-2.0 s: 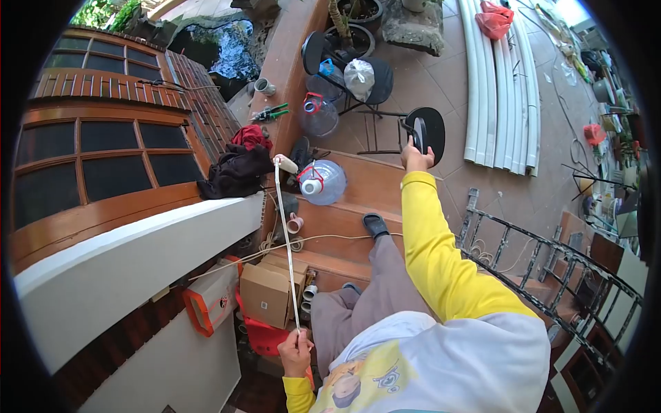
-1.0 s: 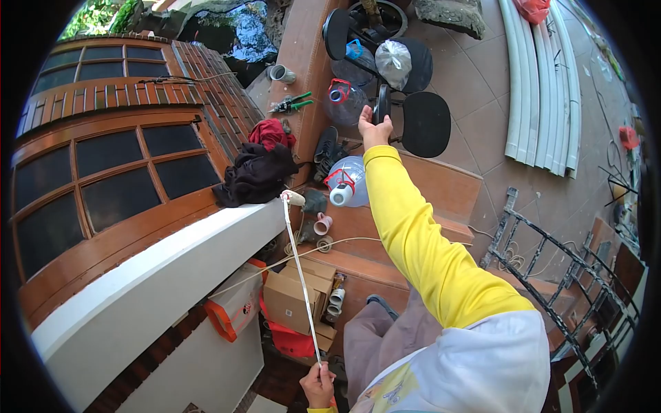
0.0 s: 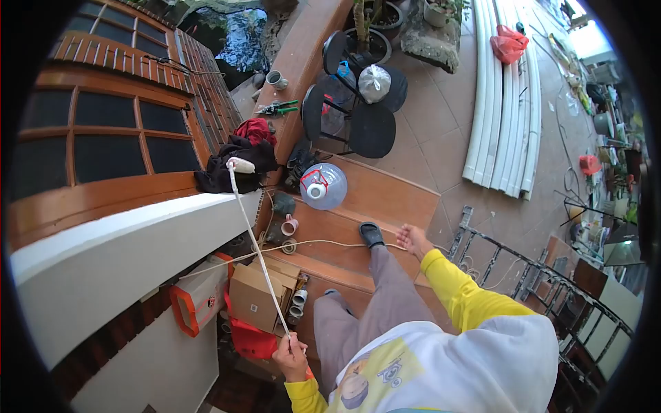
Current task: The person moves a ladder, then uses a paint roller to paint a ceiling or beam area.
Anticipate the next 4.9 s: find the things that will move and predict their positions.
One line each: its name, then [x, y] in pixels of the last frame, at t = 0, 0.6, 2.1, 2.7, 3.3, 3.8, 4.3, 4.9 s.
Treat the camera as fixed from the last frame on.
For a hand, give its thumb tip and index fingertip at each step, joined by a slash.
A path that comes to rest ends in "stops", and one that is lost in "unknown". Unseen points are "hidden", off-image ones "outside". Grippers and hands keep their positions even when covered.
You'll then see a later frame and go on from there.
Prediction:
long paint roller with orange handle: [262, 263] [244, 345] outside outside outside outside outside outside
left hand: [293, 336]/[297, 337] [276, 394]/[283, 390] [343, 394]/[343, 389] [385, 374]/[383, 370] outside outside outside outside
right hand: [404, 224]/[400, 227] [315, 404]/[315, 387] outside outside outside outside outside outside

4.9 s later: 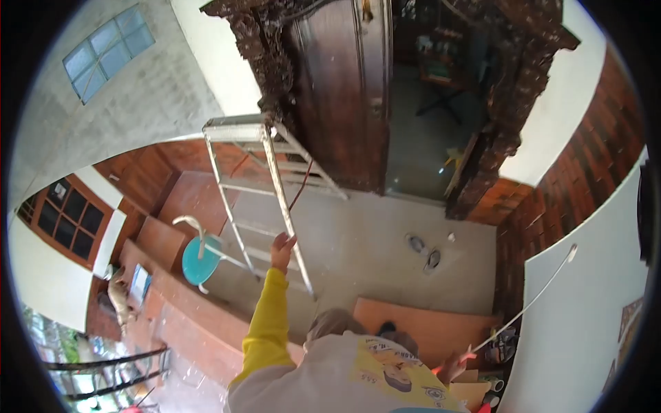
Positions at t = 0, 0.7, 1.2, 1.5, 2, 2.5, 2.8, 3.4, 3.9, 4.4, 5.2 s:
long paint roller with orange handle: [524, 311] [544, 309] [553, 286] [562, 285] [567, 312] [562, 311] [561, 312] [568, 340] [574, 336] [582, 318] [577, 174]
silver metal stepladder: [264, 191] [282, 179] [327, 176] [353, 171] [387, 169] [380, 172] [387, 177] [440, 187] [441, 200] [447, 189] [441, 168]
left hand: [295, 237]/[286, 231] [275, 160]/[272, 158] [320, 151]/[318, 153] [359, 150]/[355, 150] [398, 147]/[388, 150] [396, 133]/[385, 137] [411, 142]/[399, 143] [464, 153]/[452, 155] [462, 154]/[451, 155] [473, 161]/[461, 159] [489, 174]/[479, 164]
right hand: [457, 352]/[468, 346] [486, 342]/[487, 344] [499, 321]/[500, 325] [507, 318]/[507, 323] [516, 336]/[516, 340] [505, 340]/[507, 345] [505, 337]/[505, 343] [513, 355]/[511, 361] [523, 354]/[520, 359] [527, 345]/[526, 349] [535, 218]/[538, 227]

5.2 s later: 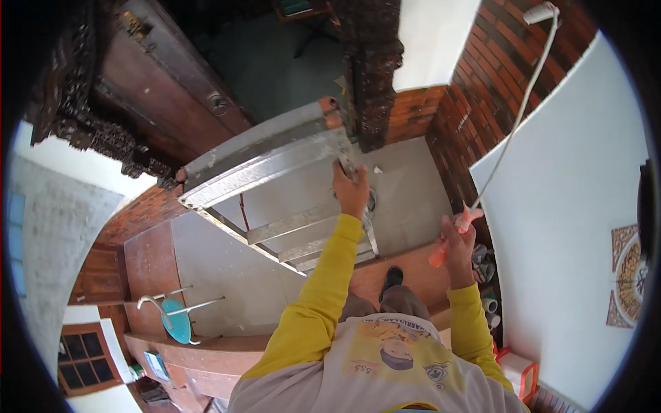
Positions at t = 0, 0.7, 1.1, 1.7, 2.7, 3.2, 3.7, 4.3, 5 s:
long paint roller with orange handle: [514, 127] [383, 59] [399, 105] [322, 57] [462, 204] [503, 314] [555, 284] [553, 271] [529, 276]
silver metal stepladder: [289, 196] [305, 184] [304, 176] [253, 158] [277, 169] [314, 174] [393, 165] [417, 135] [416, 147]
left hand: [361, 167]/[344, 156] [328, 216]/[314, 212] [263, 214]/[269, 213] [211, 204]/[217, 204] [204, 200]/[208, 204] [241, 183]/[246, 190] [351, 140]/[351, 147] [398, 135]/[397, 142] [397, 152]/[395, 159]
right hand: [445, 219]/[452, 229] [349, 137]/[356, 123] [332, 130]/[340, 124] [273, 94]/[281, 97] [381, 158]/[378, 169] [444, 254]/[421, 266] [524, 235]/[512, 247] [530, 221]/[522, 232] [503, 231]/[495, 241]

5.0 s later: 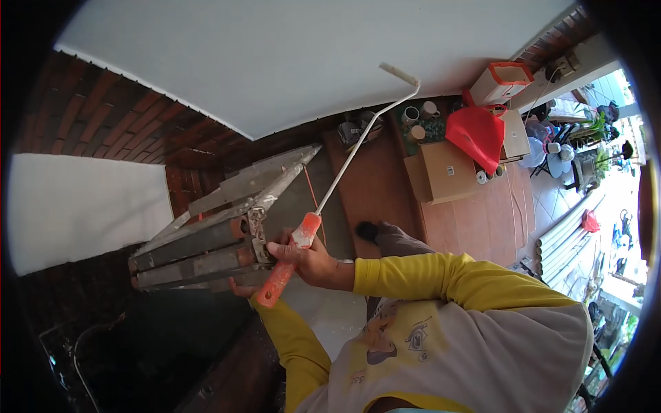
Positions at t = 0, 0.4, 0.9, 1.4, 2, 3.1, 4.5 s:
long paint roller with orange handle: [343, 168] [341, 188] [440, 162] [410, 109] [253, 305] [354, 386] outside
silver metal stepladder: [222, 237] [234, 239] [239, 235] [254, 219] [254, 219] [254, 219] hidden
left hand: [226, 270]/[233, 269] [236, 274]/[243, 267] [250, 269]/[255, 273] [294, 286]/[295, 281] [338, 323]/[337, 319] [427, 325]/[424, 321] [483, 379]/[484, 375]
right hand: [269, 243]/[283, 251] [286, 248]/[292, 251] [394, 253]/[401, 250] [404, 232]/[409, 231] [380, 315]/[377, 308] [383, 345]/[375, 342] outside

